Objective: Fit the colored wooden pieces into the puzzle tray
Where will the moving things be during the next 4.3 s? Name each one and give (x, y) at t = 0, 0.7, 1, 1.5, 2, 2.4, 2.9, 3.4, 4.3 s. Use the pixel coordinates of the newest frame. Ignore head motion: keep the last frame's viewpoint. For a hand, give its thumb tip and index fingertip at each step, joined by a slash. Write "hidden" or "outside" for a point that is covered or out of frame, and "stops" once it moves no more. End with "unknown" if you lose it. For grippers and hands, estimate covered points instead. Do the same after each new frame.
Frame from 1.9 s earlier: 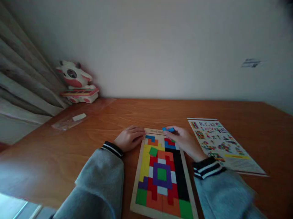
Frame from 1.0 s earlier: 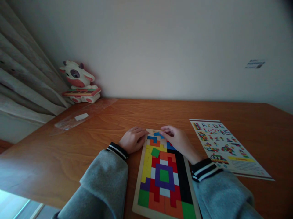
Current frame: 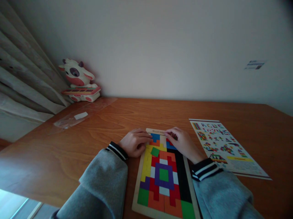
blue zigzag piece: (156, 136) (158, 136) (159, 136) (162, 132) (164, 133) (165, 133) (164, 132) (169, 125) (168, 131)
blue L-shaped piece: (154, 139) (154, 139) (154, 139) (154, 139) (154, 139) (156, 136) (160, 136) (163, 136) (160, 136)
left hand: (143, 145)/(154, 142) (144, 148)/(156, 145) (150, 148)/(156, 143) (153, 149)/(156, 141) (154, 150)/(157, 141) (155, 151)/(158, 141) (158, 153)/(162, 142) (159, 152)/(166, 141) (157, 151)/(162, 143)
right hand: (166, 133)/(164, 134) (160, 137)/(160, 135) (160, 138)/(161, 135) (164, 134)/(163, 131) (162, 140)/(162, 135) (162, 140)/(162, 136) (162, 141)/(162, 134) (171, 128)/(167, 127) (166, 136)/(166, 134)

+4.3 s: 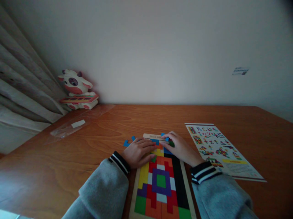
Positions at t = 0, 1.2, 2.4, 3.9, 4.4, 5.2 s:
blue L-shaped piece: (156, 142) hidden (152, 143) (150, 141) (154, 138) hidden
green square piece: (152, 159) (152, 159) (153, 155) (143, 137) (147, 143) (133, 136)
left hand: (154, 157)/(158, 149) (149, 143)/(150, 141) (148, 141)/(148, 136) (143, 133)/(144, 131) (148, 138)/(149, 133) (135, 132)/(134, 129)
right hand: (162, 142)/(162, 140) (156, 142)/(158, 141) (153, 158)/(154, 152) (151, 143)/(152, 139) (157, 134)/(157, 141) (156, 153)/(158, 149)

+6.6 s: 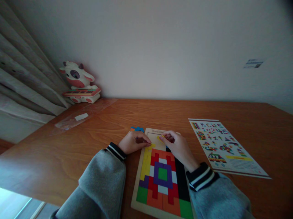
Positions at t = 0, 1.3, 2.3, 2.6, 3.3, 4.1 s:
yellow T-shaped piece: (147, 145) hidden (125, 131) stops
blue corner piece: hidden (142, 132) (150, 142) (150, 143) (151, 145) (151, 145)
left hand: (150, 144)/(150, 144) (140, 133)/(141, 130) (147, 138)/(150, 135) (147, 140)/(150, 137) stops
right hand: (161, 136)/(162, 137) (163, 136)/(162, 132) (157, 141)/(154, 139) (154, 144)/(150, 140) (155, 146)/(154, 144) (156, 145)/(153, 143)

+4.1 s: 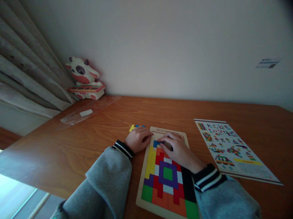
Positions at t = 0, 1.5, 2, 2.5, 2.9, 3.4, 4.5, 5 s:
blue U-shaped piece: hidden hidden (142, 129) (140, 129) (142, 129) (155, 133) (152, 136) (153, 140)
left hand: (151, 137)/(154, 137) (143, 130)/(144, 126) (141, 131)/(146, 128) (144, 131)/(141, 126) (145, 131)/(143, 126) (159, 135)/(157, 133) (153, 133)/(155, 133) (155, 136)/(157, 136)
right hand: (161, 144)/(157, 142) (169, 133)/(166, 132) (171, 131)/(169, 130) (173, 131)/(170, 130) (173, 131)/(171, 129) (161, 142)/(159, 135) (167, 134)/(165, 134) (159, 145)/(161, 143)

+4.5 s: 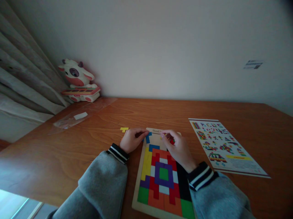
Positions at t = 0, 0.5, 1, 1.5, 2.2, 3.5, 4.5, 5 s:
blue U-shaped piece: (148, 137) (149, 141) (149, 146) (150, 145) (149, 143) stops
left hand: (149, 134)/(150, 134) (150, 137)/(152, 136) (150, 142)/(153, 141) (150, 147)/(153, 145) (149, 154)/(153, 144) (144, 173)/(152, 149) (147, 158)/(151, 144) (147, 172)/(154, 146)
right hand: (162, 135)/(160, 134) (155, 145)/(156, 144) (155, 146)/(156, 144) (154, 147)/(156, 144) (142, 195)/(140, 180) (143, 184)/(147, 171) (172, 132)/(171, 135) (172, 133)/(171, 135)

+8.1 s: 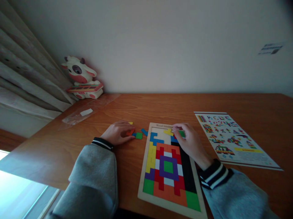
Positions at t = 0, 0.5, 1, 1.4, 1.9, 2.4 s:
orange notched piece: (130, 132) (130, 131) (145, 131) (161, 131) (167, 128) (166, 131)
left hand: (133, 137)/(136, 129) (134, 138)/(136, 126) (137, 130)/(139, 126) (159, 134)/(163, 128) (154, 131)/(156, 125) (149, 135)/(154, 131)
right hand: (174, 129)/(173, 127) (174, 128)/(173, 128) (173, 130)/(171, 127) (167, 135)/(164, 129) (172, 130)/(171, 130) (171, 131)/(169, 129)

